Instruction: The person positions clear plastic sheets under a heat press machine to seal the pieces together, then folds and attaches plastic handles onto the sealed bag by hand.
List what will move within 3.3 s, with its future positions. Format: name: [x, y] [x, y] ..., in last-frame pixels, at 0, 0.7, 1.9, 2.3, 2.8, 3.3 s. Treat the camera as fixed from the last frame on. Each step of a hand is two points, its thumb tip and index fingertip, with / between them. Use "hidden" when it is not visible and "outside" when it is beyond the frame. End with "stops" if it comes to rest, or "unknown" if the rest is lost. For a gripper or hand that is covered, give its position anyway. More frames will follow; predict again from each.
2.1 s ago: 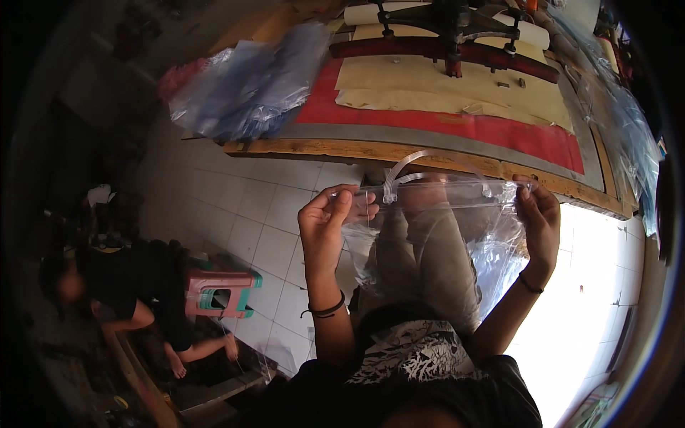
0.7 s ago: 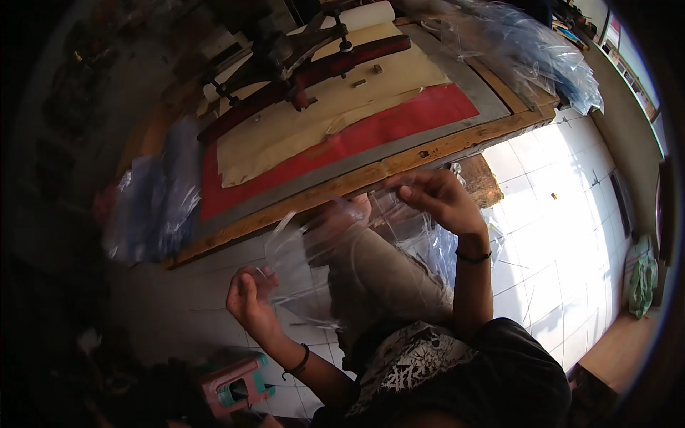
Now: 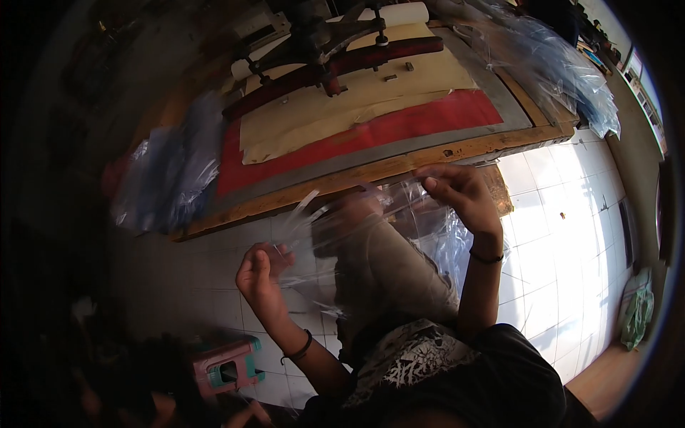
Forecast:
clear plastic bag with handles: [369, 248] [370, 257] [367, 193] [496, 223] [477, 300] [484, 266]
left hand: [259, 250]/[268, 245] [294, 246]/[271, 248] [336, 250]/[334, 233] [372, 274]/[380, 255] [342, 251]/[347, 245] [353, 253]/[352, 245]
right hand: [427, 184]/[416, 175] [424, 186]/[419, 171] [451, 166]/[451, 150] [540, 200]/[529, 177] [492, 323]/[492, 323] [516, 271]/[516, 273]

